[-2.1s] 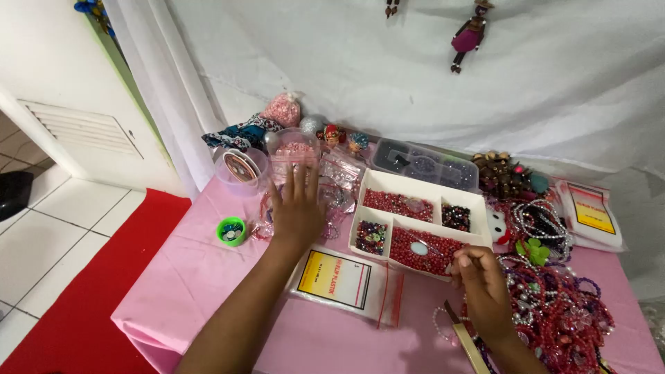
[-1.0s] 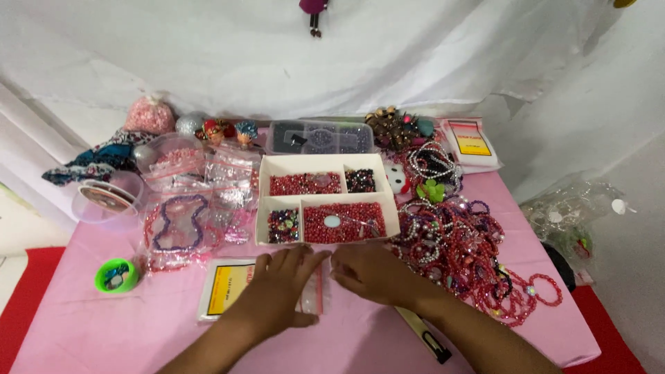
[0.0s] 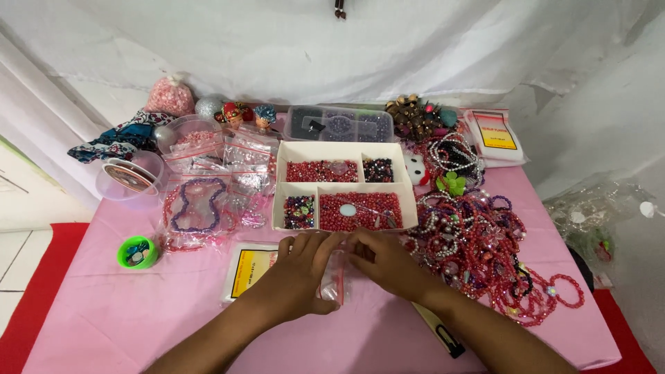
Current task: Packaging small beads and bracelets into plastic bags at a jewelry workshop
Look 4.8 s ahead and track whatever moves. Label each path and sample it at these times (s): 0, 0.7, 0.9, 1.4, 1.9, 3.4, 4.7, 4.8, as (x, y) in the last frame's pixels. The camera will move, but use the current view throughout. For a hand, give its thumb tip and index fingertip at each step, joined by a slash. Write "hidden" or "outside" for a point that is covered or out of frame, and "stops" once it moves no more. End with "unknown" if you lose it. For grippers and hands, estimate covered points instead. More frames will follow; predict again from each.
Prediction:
small clear zip bag: (332, 268) (337, 258) (354, 245) (362, 257) (329, 222) (338, 228) stops
left hand: (332, 308)/(344, 238) (335, 299)/(340, 236) (331, 301)/(337, 239) (341, 261)/(344, 214) (306, 211)/(301, 202) (337, 265)/(329, 270) (337, 251)/(333, 253) (343, 261)/(346, 249)
right hand: (345, 258)/(346, 256) (359, 242)/(360, 245) (395, 211)/(388, 212) (378, 222)/(372, 231) (369, 226)/(364, 223) (349, 258)/(355, 262) (350, 257)/(347, 251) (347, 261)/(342, 235)

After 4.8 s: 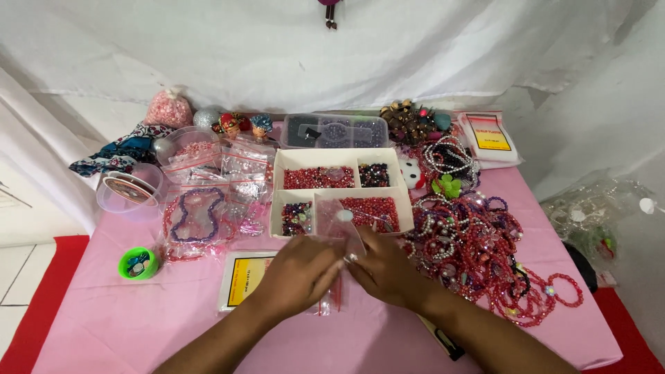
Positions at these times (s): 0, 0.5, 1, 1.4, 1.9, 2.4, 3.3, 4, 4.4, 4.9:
small clear zip bag: (338, 231) (347, 237) (333, 226) (326, 236) (323, 217) (345, 274) (352, 270) (350, 276) (353, 278) (342, 289)
small red bead bracelet: (565, 290) (565, 290) (565, 290) (565, 290) (565, 290) (565, 290) hidden (545, 290) hidden hidden
left hand: (339, 265)/(342, 253) (320, 234)/(304, 198) (319, 228)/(318, 212) (310, 219)/(313, 223) (303, 212)/(301, 223) (330, 259)/(325, 248) (326, 258)/(321, 249) (325, 258)/(317, 252) (325, 259)/(319, 250) (323, 252)/(313, 225)
right hand: (342, 264)/(338, 239) (348, 268)/(339, 238) (355, 248)/(355, 207) (346, 269)/(343, 219) (399, 211)/(386, 196) (461, 267)/(456, 220) (507, 207)/(500, 176) (560, 306)/(559, 304) (535, 238)/(534, 239) (537, 285)/(528, 289)

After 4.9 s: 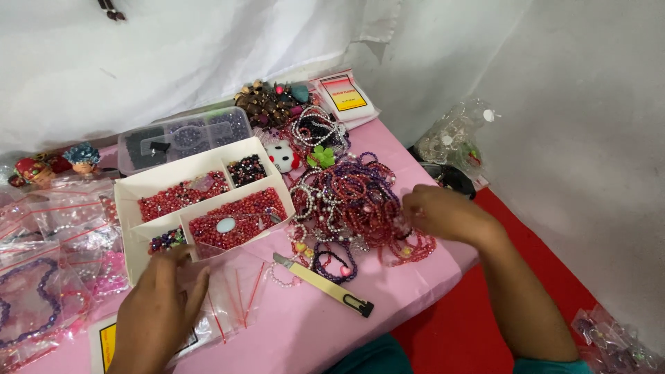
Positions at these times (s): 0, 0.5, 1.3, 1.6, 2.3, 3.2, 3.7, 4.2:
red bead bracelet: (400, 233) (332, 191) (221, 267) (230, 269) (215, 268) (231, 266) (219, 280) (219, 312)
cream utility knife: (325, 286) (325, 286) (325, 286) (325, 286) (325, 286) (325, 286) (304, 267) (301, 249)
left hand: (208, 276)/(186, 252) (200, 275)/(180, 254) (175, 275)/(193, 271) (188, 273)/(205, 270) (181, 268)/(192, 262) (225, 295)/(233, 264) (208, 290)/(216, 258) (214, 298)/(215, 264)
right hand: (416, 218)/(411, 225) (350, 185)/(350, 182) (241, 228)/(242, 233) (243, 227)/(240, 236) (242, 233)/(241, 242) (248, 226)/(242, 220) (302, 272)/(309, 258) (308, 262)/(305, 251)

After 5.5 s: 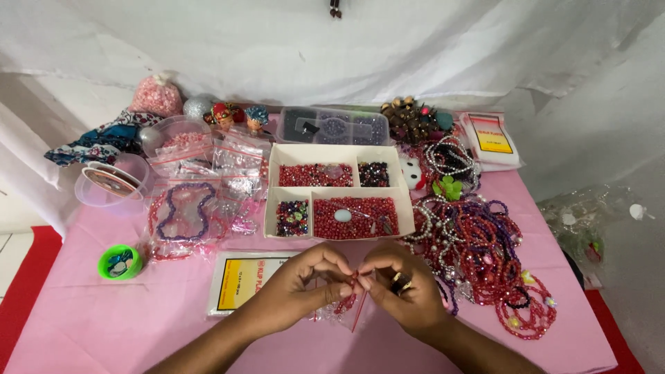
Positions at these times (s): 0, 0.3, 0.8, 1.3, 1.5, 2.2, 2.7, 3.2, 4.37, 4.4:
cream utility knife: (400, 283) (398, 280) (394, 280) (393, 281) (395, 279) (395, 274) (396, 277) (394, 283) (389, 297) (389, 297)
left hand: (348, 290)/(352, 275) (348, 283)/(351, 269) (350, 282)/(349, 268) (345, 277)/(349, 265) (347, 277)/(351, 264) (345, 274)/(353, 260) (344, 273)/(349, 270) (346, 277)/(349, 275) (341, 269)/(344, 273) (341, 269)/(344, 274)

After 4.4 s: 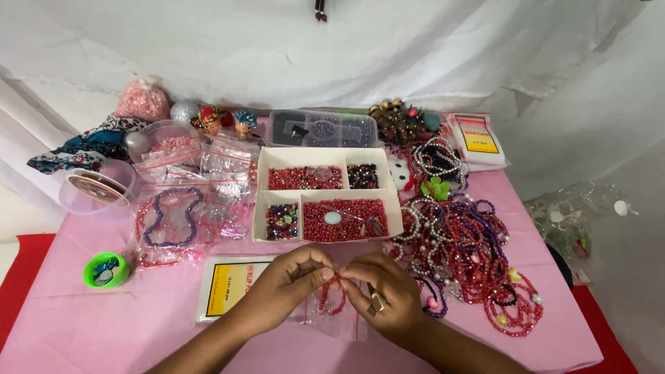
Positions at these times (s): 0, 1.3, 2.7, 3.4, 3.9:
red bead bracelet: (332, 294) (331, 309) (328, 301) (337, 296) (338, 298)
cream utility knife: (377, 299) (360, 326) (377, 297) (382, 287) (381, 285)
left hand: (331, 271)/(334, 277) (328, 280)/(332, 291) (328, 271)/(331, 276) (341, 283)/(330, 272) (337, 274)/(331, 272)
right hand: (343, 279)/(343, 270) (349, 292)/(346, 290) (341, 288)/(340, 267) (346, 279)/(346, 276) (346, 278)/(346, 276)

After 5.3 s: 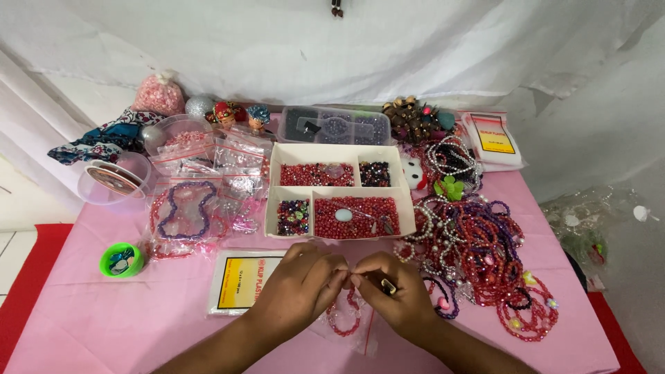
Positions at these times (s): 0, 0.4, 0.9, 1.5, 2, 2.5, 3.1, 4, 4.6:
red bead bracelet: (344, 308) (344, 299) (350, 293) (355, 293) (355, 293) (356, 296) (355, 293) (351, 294) (346, 298)

